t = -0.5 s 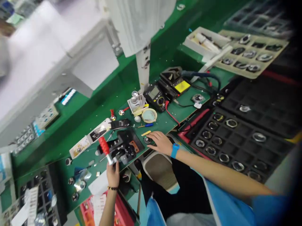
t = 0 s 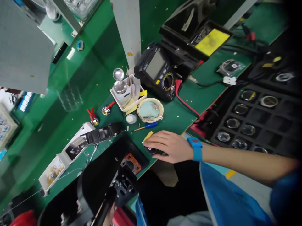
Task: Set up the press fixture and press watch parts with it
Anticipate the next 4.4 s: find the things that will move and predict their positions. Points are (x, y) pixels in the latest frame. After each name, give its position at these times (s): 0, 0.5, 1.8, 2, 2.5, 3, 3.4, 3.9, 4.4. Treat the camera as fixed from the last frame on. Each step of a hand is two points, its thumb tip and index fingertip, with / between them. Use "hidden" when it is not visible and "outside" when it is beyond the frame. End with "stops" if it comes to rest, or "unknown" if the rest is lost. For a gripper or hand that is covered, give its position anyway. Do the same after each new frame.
round black watch case: (151, 149) (151, 149) (138, 168) (139, 166) (139, 165) (139, 168) (139, 168) (139, 169) (138, 170)
flat black strip piece: hidden hidden (122, 185) (121, 187) (122, 183) (125, 181) stops
right hand: (152, 155)/(144, 144) (153, 157)/(146, 148) (139, 176)/(139, 163) (141, 173)/(140, 160) (141, 172)/(139, 160) (142, 175)/(139, 163) (142, 174)/(138, 162) (142, 175)/(138, 164) (142, 178)/(138, 164)

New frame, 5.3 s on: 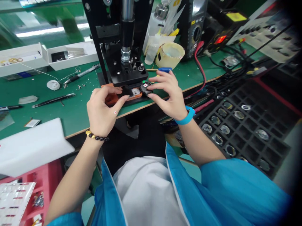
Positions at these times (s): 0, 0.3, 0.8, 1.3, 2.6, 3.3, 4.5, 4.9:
round black watch case: (146, 88) (149, 88) (148, 88) (132, 86) stops
flat black strip piece: (126, 92) (128, 92) (126, 93) (118, 91) (110, 93) (110, 93) (109, 92) (109, 90)
left hand: (126, 97)/(121, 93) (128, 96)/(122, 93) (122, 88)/(118, 96) (115, 87)/(110, 97) (107, 92)/(100, 93) (108, 97)/(98, 96) (108, 97)/(100, 95) (108, 95)/(100, 92)
right hand: (148, 97)/(148, 90) (149, 94)/(151, 83) (147, 89)/(149, 79) (134, 79)/(134, 77) (130, 92)/(133, 89) (130, 92)/(131, 87) (128, 94)/(128, 87) (129, 92)/(129, 82)

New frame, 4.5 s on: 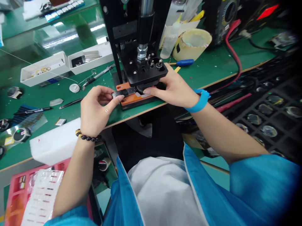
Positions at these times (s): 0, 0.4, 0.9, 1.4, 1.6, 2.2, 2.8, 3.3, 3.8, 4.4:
round black watch case: (147, 87) (148, 85) (149, 85) (149, 84) (149, 85) (149, 85) (146, 88) (144, 88) (143, 89) (141, 91)
right hand: (144, 94)/(143, 86) (145, 91)/(144, 81) (146, 92)/(144, 78) (146, 91)/(144, 79) (146, 91)/(145, 78) (150, 89)/(148, 83) (147, 96)/(149, 87) (149, 96)/(151, 88) (145, 103)/(143, 89) (141, 106)/(140, 90)

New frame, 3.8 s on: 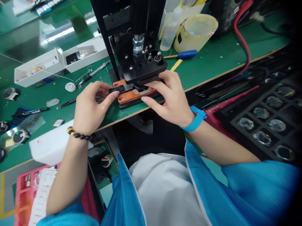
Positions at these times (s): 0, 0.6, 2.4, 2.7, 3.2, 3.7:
round black watch case: (142, 85) (140, 87) (151, 81) stops
left hand: (118, 94)/(113, 91) (117, 92)/(115, 92) (104, 84)/(106, 90) (98, 83)/(100, 79) (97, 85)/(98, 77) (98, 87)/(97, 77)
right hand: (143, 100)/(141, 85) (139, 104)/(138, 87) (211, 43)/(190, 52) (168, 52)/(151, 52) (170, 58)/(158, 54) (169, 54)/(156, 53)

